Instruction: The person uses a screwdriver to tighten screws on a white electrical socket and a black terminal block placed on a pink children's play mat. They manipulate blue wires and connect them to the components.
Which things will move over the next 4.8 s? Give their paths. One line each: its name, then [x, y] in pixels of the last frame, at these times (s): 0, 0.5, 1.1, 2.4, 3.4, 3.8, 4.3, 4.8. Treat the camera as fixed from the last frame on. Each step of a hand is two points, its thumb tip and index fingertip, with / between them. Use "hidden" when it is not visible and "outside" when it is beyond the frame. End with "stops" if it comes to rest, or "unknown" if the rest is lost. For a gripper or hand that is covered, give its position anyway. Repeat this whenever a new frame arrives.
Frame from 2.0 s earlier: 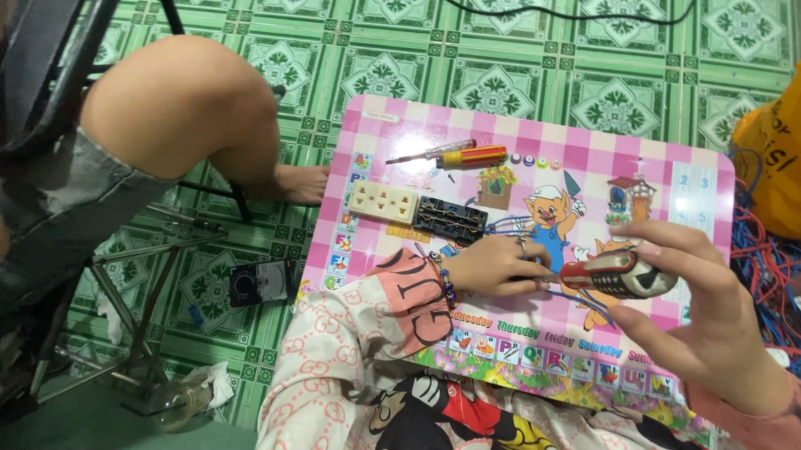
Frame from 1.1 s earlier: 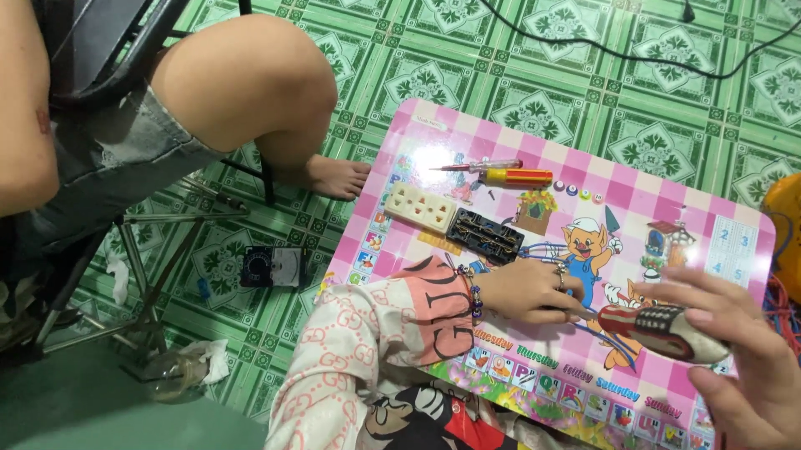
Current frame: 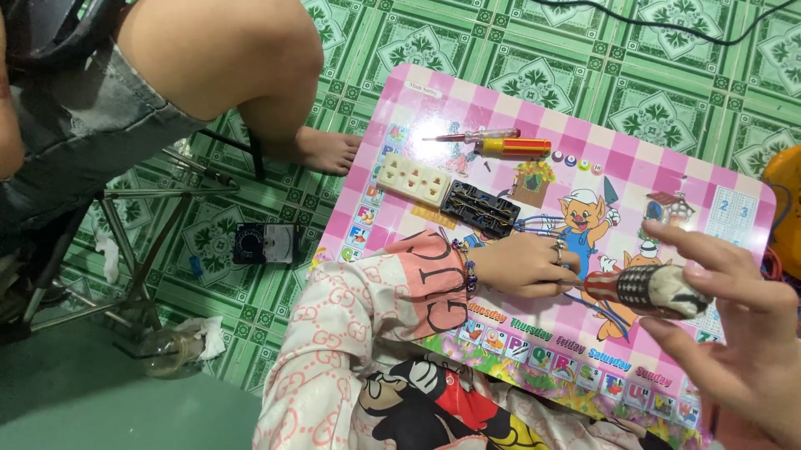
flag-pattern screwdriver: [636, 288] [649, 287] [647, 289] [746, 275] [653, 232] stops
blue terminal wires: [603, 309] [603, 309] [603, 309] [603, 309] [603, 309] [564, 284] [564, 287] [605, 299]
left hand: [566, 288]/[579, 285] [567, 290]/[583, 283] [567, 301]/[582, 283] [572, 292]/[591, 272] [534, 248]/[539, 235] [530, 282]/[555, 260] [532, 287]/[557, 264] [547, 289]/[567, 261]
right hand: [645, 329]/[695, 282] [614, 316]/[686, 271] [607, 287]/[698, 269] outside [660, 263]/[679, 254] [563, 279]/[563, 272] [552, 296]/[568, 287] [545, 311]/[560, 264]

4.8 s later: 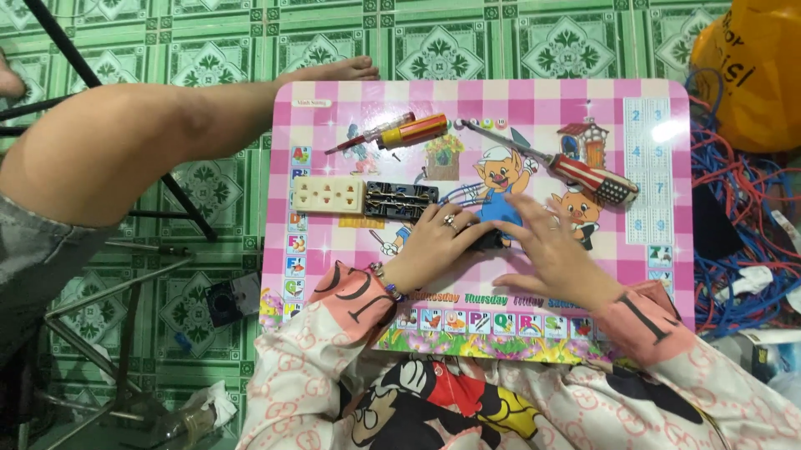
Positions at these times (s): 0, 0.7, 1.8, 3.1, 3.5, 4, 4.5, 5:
black terminal block: [486, 239] [515, 206] [511, 211] [511, 223] [511, 227] stops
blue socket wires: [462, 194] [471, 190] [468, 202] [473, 223] [474, 225] [472, 232] [473, 229] [477, 226]
blue terminal wires: [538, 246] [603, 246] [600, 236] [601, 241] [603, 240] [599, 242] stops
left hand: [487, 254]/[493, 221] [468, 204]/[465, 191] [466, 215]/[465, 211] [466, 216]/[468, 212] [467, 218]/[469, 214] [476, 238]/[464, 231] [476, 237]/[466, 235] [481, 233]/[469, 230]
right hand: [492, 275]/[489, 226] [522, 221]/[526, 197] [523, 223]/[516, 209] [507, 237]/[518, 208] [510, 240]/[516, 210] [507, 246]/[512, 216] stops

